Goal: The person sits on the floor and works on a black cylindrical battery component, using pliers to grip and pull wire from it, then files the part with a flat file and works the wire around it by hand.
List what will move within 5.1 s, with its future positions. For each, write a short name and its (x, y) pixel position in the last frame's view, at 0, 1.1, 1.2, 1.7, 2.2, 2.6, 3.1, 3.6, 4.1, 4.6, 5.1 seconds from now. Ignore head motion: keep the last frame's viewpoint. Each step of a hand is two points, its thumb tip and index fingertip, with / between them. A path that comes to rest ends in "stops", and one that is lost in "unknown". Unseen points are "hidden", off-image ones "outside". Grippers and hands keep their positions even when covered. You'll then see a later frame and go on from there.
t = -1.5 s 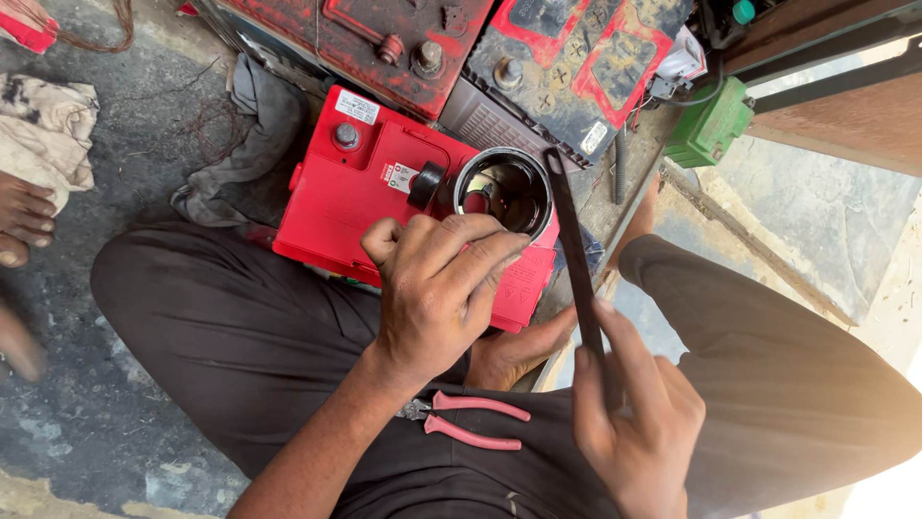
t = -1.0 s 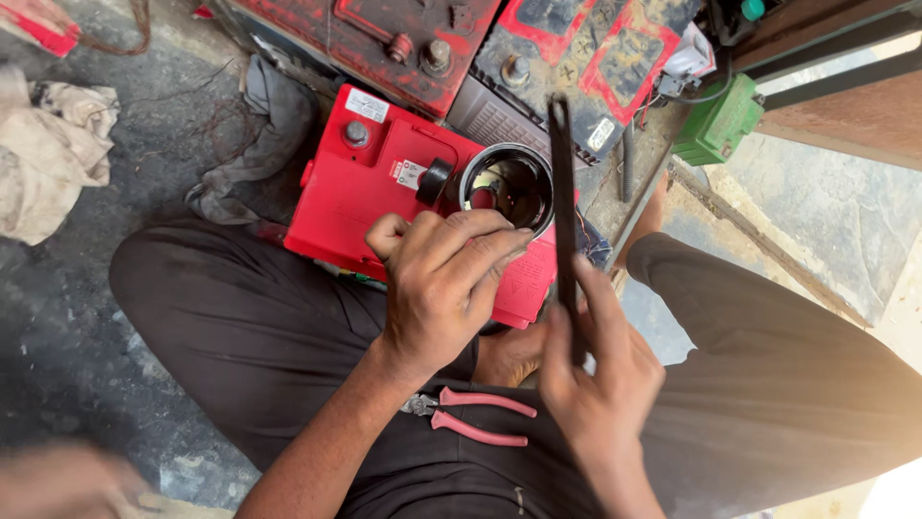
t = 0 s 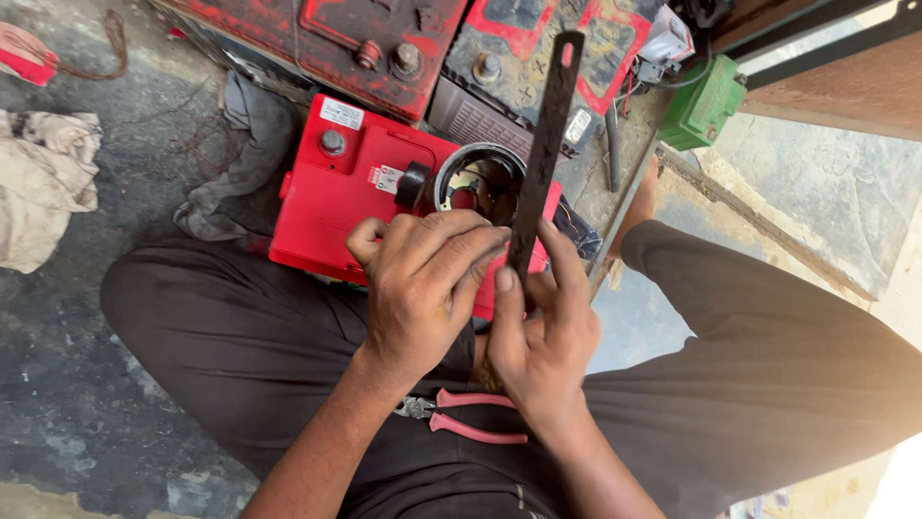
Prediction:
flat metal file blade: (536, 187) (605, 226) (602, 221) (717, 220) (530, 282) (529, 253) (522, 269) (531, 249) (526, 245) (541, 254) (525, 258)
black cylindrical housing with wire: (483, 190) (483, 202) (483, 204) (481, 195) (479, 192) (479, 197) (480, 193) (478, 197) (473, 190) (471, 211) (473, 208)
left hand: (490, 253)/(498, 229) (491, 248)/(511, 243) (489, 253)/(512, 246) (506, 248)/(505, 227) (496, 248)/(501, 228) (493, 253)/(502, 226) (495, 251)/(508, 222) (498, 247)/(510, 218) (497, 240)/(504, 215) (496, 264)/(499, 238) (499, 257)/(506, 229)
right hand: (508, 280)/(551, 234) (537, 251)/(524, 266) (550, 253)/(535, 264) (694, 243)/(677, 229) (535, 286)/(573, 243) (530, 256)/(577, 206) (530, 262)/(567, 216) (543, 253)/(575, 205) (535, 245)/(564, 203) (554, 247)/(583, 203) (533, 251)/(555, 208)

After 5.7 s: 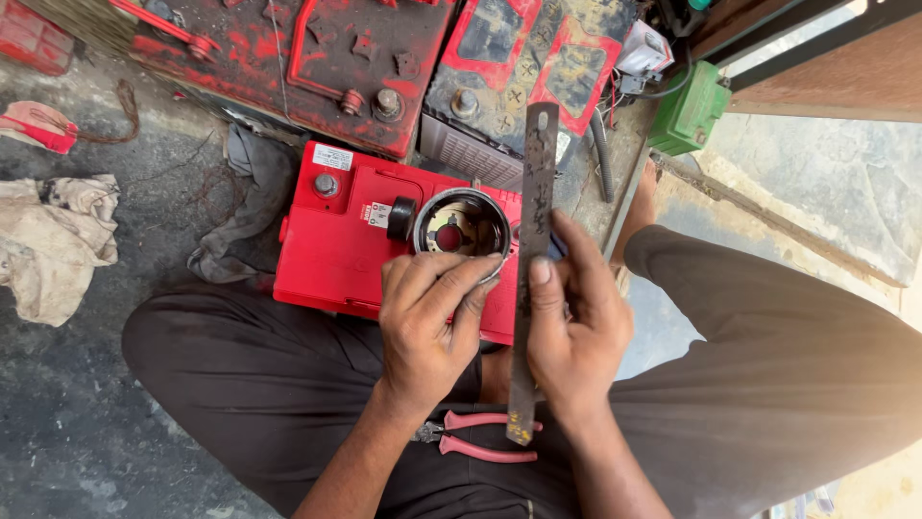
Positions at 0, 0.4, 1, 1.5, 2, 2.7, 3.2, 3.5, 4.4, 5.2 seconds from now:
flat metal file blade: (530, 274) (544, 283) (560, 308) (558, 307) (514, 300) (611, 324) (503, 331) (486, 338) (508, 355) (511, 349)
right hand: (548, 259)/(571, 214) (548, 273)/(570, 226) (559, 294)/(582, 253) (559, 290)/(579, 248) (519, 299)/(532, 240) (609, 337)/(612, 285) (517, 305)/(509, 277) (507, 315)/(501, 286) (525, 323)/(514, 299) (521, 337)/(513, 304)

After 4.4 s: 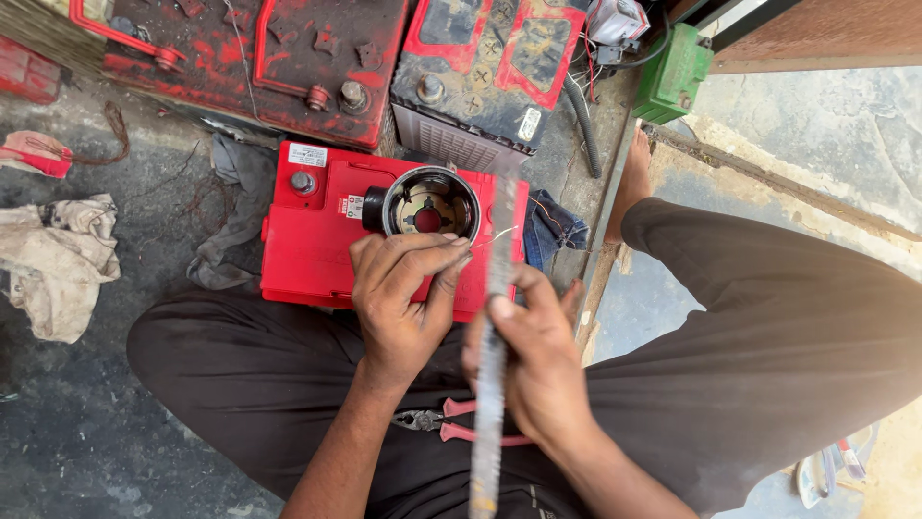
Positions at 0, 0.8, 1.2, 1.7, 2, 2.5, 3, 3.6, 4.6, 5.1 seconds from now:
flat metal file blade: (494, 334) (499, 329) (535, 283) (531, 288) (541, 268) (517, 280) (498, 254) (576, 237) (529, 244) (530, 240)
right hand: (507, 301)/(498, 279) (507, 316)/(499, 284) (534, 279)/(532, 248) (537, 296)/(537, 274) (535, 276)/(530, 263) (533, 281)/(519, 272) (516, 267)/(493, 244) (567, 242)/(553, 224) (549, 254)/(535, 241) (532, 252)/(521, 241)

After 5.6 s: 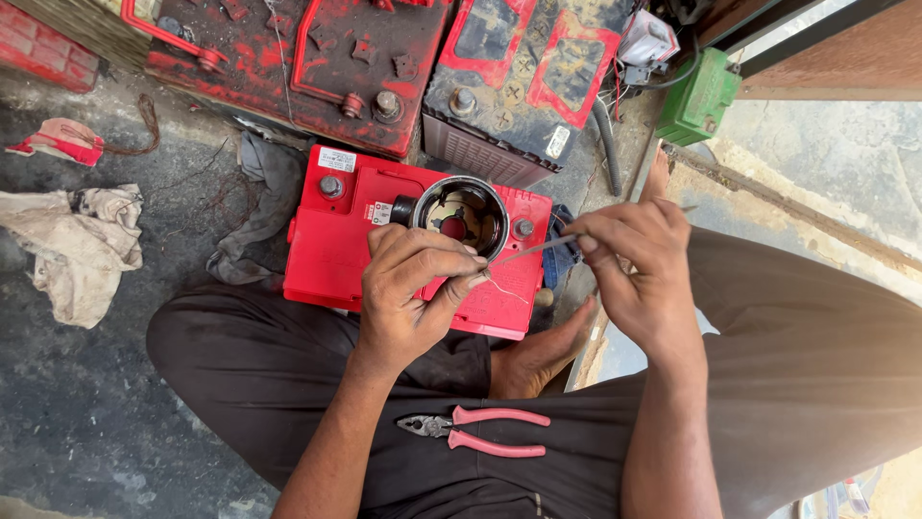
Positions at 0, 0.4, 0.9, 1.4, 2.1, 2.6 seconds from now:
flat metal file blade: (588, 235) (593, 232) (531, 276) (579, 229) (576, 236) (599, 222)
right hand: (570, 245)/(559, 232) (569, 244)/(556, 234) (559, 273)/(546, 260) (570, 253)/(555, 234) (552, 253)/(542, 238) (595, 229)/(592, 216)

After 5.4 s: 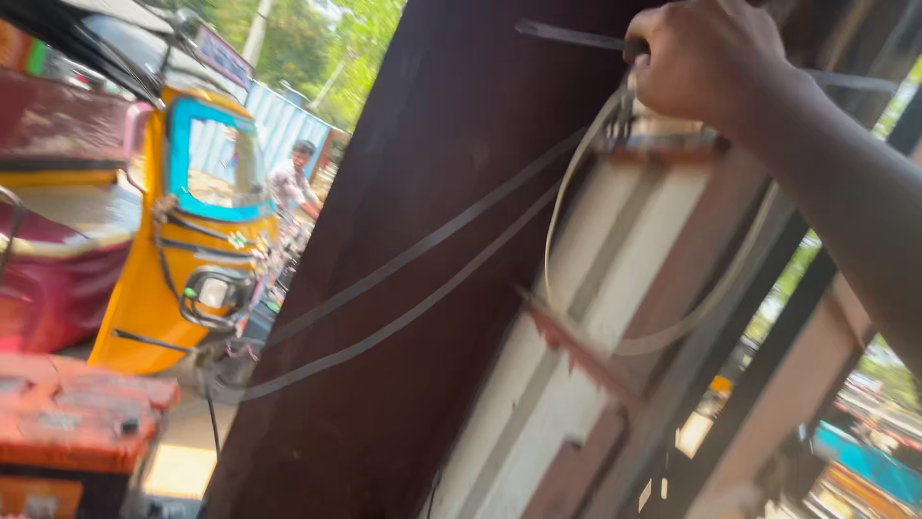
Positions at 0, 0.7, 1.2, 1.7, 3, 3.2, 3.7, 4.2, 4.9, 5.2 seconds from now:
flat metal file blade: (699, 58) (646, 3) hidden hidden outside outside outside hidden hidden hidden
right hand: (617, 79)/(616, 45) (656, 12)/outside unknown

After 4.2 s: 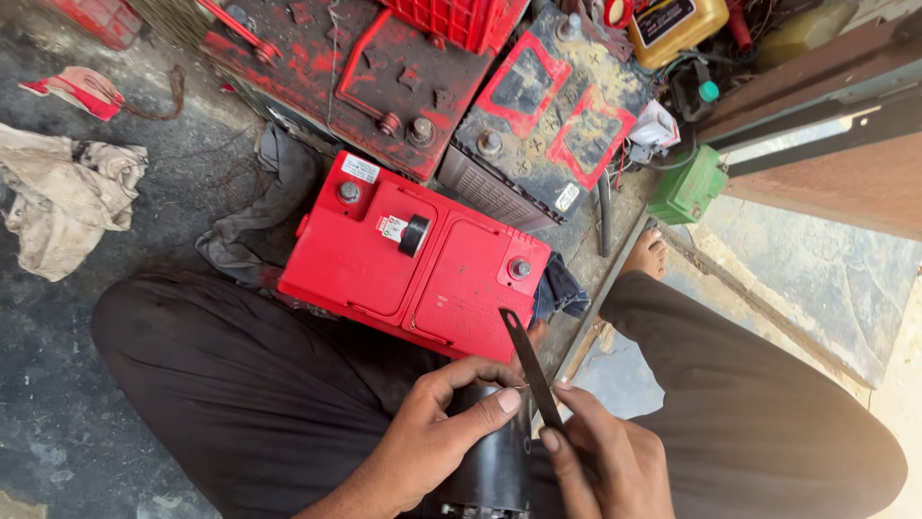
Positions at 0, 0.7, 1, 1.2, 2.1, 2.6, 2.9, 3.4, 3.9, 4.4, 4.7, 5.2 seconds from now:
flat metal file blade: (555, 421) (485, 450) (495, 477) (554, 475) (525, 431) (553, 430) (511, 431) (589, 457) (540, 451) (542, 450) (505, 444) hidden
black cylindrical housing with wire: (486, 454) outside outside outside (460, 457) (450, 465) (456, 485) (434, 480) (434, 485) (439, 499) (444, 500) hidden
left hand: (514, 401)/(521, 393) (465, 457)/(475, 473) (437, 469)/(441, 486) (436, 451)/(443, 470) (478, 392)/(483, 412) (469, 398)/(476, 413) (477, 416)/(488, 430) (452, 407)/(464, 425) (456, 416)/(465, 429) (461, 425)/(471, 437) (464, 426)/(475, 439) (537, 357)/(539, 364)
right hand: (551, 433)/(562, 385) (509, 488)/(492, 437) (536, 511)/(500, 455) (549, 499)/(537, 452) (529, 448)/(526, 404) (543, 434)/(547, 388) (508, 446)/(504, 399) (579, 473)/(577, 424) (550, 486)/(539, 437) (547, 476)/(534, 421) (526, 484)/(510, 430) (588, 298)/(592, 251)

